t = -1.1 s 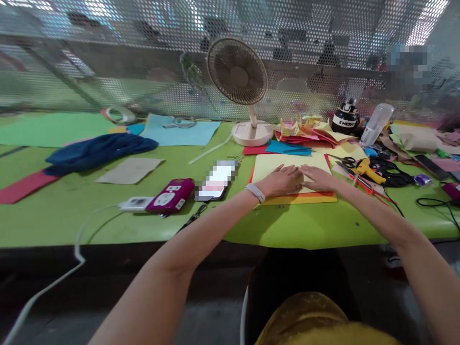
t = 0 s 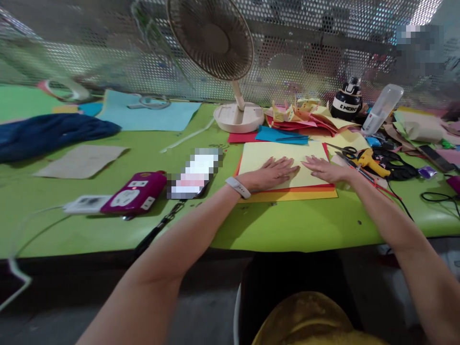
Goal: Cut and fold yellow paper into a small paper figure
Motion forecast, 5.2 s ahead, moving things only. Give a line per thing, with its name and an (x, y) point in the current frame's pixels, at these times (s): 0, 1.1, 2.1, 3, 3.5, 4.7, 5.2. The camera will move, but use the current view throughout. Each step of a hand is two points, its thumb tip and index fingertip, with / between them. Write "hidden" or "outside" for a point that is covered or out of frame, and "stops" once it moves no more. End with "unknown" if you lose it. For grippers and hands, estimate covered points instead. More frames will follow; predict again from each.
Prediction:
yellow paper sheet being folded: (300, 173) (301, 170) (297, 171) (298, 165) (299, 133) (296, 163) (297, 169)
left hand: (290, 177)/(298, 168) (289, 177)/(288, 178) (290, 168)/(294, 171) (281, 158)/(287, 160) (271, 142)/(270, 148) (284, 173)/(290, 166) (282, 194)/(277, 185)
right hand: (308, 174)/(298, 163) (321, 173)/(304, 165) (306, 166)/(296, 169) (310, 157)/(305, 145) (326, 140)/(322, 142) (316, 159)/(307, 164) (315, 187)/(306, 175)

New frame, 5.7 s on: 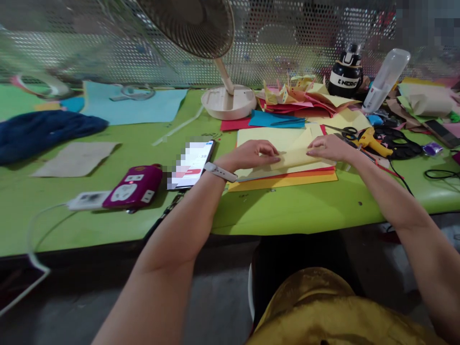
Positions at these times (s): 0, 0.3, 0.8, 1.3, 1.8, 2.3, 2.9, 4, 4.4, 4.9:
yellow paper sheet being folded: (295, 151) (293, 149) (293, 148) (299, 146) (303, 148) (303, 147) (301, 151) (293, 157) (298, 154) (303, 151)
left hand: (282, 161)/(273, 163) (280, 155)/(271, 157) (279, 153)/(271, 154) (304, 175)/(301, 152) (305, 183)/(300, 155) (306, 183)/(302, 157) (304, 184)/(300, 158) (283, 193)/(285, 162) (284, 182)/(283, 163) (313, 163)/(295, 170)
right hand: (307, 153)/(311, 157) (304, 147)/(312, 151) (303, 145)/(312, 147) (303, 147)/(311, 149) (309, 146)/(314, 148) (310, 145)/(313, 146) (307, 154)/(302, 136) (294, 168)/(306, 163) (316, 162)/(327, 160) (312, 165)/(326, 160)

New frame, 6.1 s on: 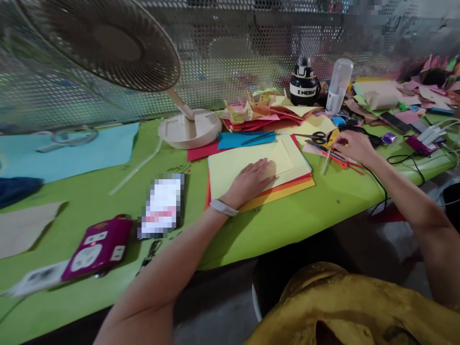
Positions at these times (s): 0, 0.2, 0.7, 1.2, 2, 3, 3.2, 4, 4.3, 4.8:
red utility knife with dark blade: (327, 153) (325, 150) (325, 153) (306, 144) (310, 159) (303, 166) (301, 166) (299, 167) (297, 169) (291, 170)
left hand: (273, 177)/(271, 163) (270, 178)/(269, 164) (270, 176)/(261, 168) (268, 176)/(262, 162) (266, 176)/(271, 161) (280, 189)/(281, 167) (281, 188)/(279, 166) (280, 188)/(279, 165) (277, 183)/(280, 166) (257, 170)/(262, 166)
right hand: (333, 147)/(334, 147) (323, 152)/(325, 146) (327, 156)/(328, 149) (302, 144)/(303, 135) (309, 162)/(300, 161) (305, 168)/(298, 166) (302, 169)/(296, 167) (299, 171)/(292, 168) (297, 173)/(291, 170) (291, 173)/(286, 172)

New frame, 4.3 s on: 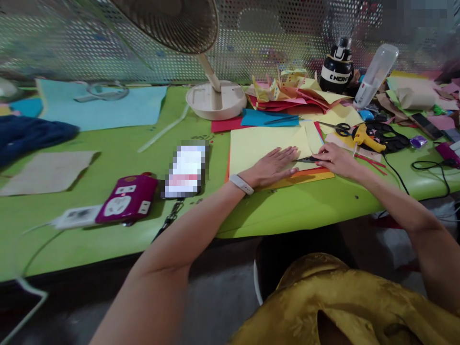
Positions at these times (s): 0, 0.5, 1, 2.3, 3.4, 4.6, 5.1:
yellow paper sheet being folded: (298, 148) (292, 148) (291, 149) (285, 156) (290, 147) (284, 136) (288, 151)
red utility knife with dark blade: (316, 159) (310, 159) (305, 162) (309, 151) (333, 143) stops
yellow paper offcut: hidden hidden hidden (300, 138) (313, 120) stops
left hand: (295, 169)/(299, 152) (277, 153)/(281, 150) (276, 153)/(281, 150) (279, 159)/(276, 148) (283, 156)/(275, 146) (269, 139)/(274, 143) (282, 159)/(279, 161)
right hand: (316, 163)/(309, 159) (309, 162)/(304, 160) (304, 164)/(298, 161) (312, 156)/(306, 151) (322, 118)/(324, 115) (296, 140)/(292, 144) (297, 157)/(299, 159)

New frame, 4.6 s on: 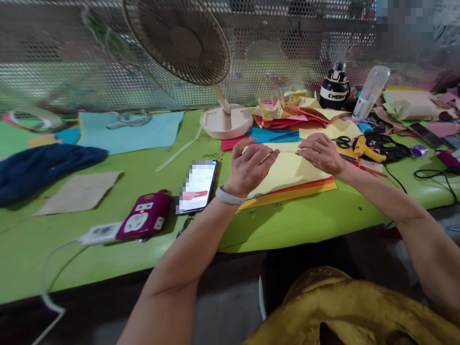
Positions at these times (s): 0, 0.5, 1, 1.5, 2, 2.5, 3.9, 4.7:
yellow paper sheet being folded: (287, 150) (292, 164) (286, 165) (294, 167) (295, 167) (299, 166) (292, 178) (305, 175)
left hand: (273, 155)/(278, 157) (286, 172)/(283, 174) (275, 173)/(267, 176) (293, 179)/(290, 158) (301, 190)/(296, 166) (300, 190)/(295, 166) (294, 193)/(264, 173) (313, 192)/(299, 167)
right hand: (299, 154)/(295, 157) (301, 169)/(302, 172) (300, 167)/(303, 169) (301, 167)/(303, 168) (298, 166)/(305, 168) (302, 158)/(307, 158) (300, 182)/(315, 158) (300, 183)/(317, 158)

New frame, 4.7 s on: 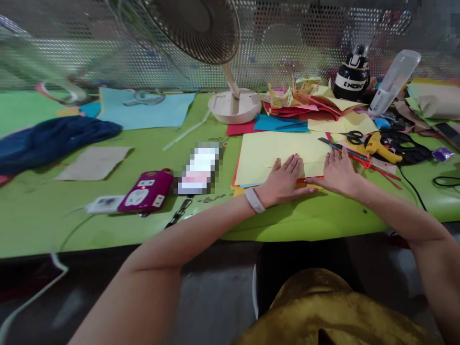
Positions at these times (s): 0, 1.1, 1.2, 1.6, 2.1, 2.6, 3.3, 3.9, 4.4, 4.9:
yellow paper sheet being folded: (309, 170) (290, 159) (293, 163) (294, 161) (294, 159) (298, 157) (301, 159) (305, 159) (298, 165) (298, 165)
left hand: (316, 189)/(304, 160) (280, 168)/(274, 159) (283, 165)/(282, 163) (285, 164)/(286, 167) (283, 160)/(283, 162) (288, 167)/(295, 159) (310, 179)/(301, 158) (309, 180)/(301, 158) (299, 180)/(298, 159) (299, 181)/(298, 159)
right hand: (303, 177)/(324, 153) (308, 162)/(307, 157) (306, 163)/(303, 161) (310, 159)/(304, 162) (306, 156)/(305, 160) (306, 155)/(305, 159) (308, 156)/(307, 157) (315, 151)/(314, 152) (287, 180)/(294, 160) (287, 180)/(294, 160)

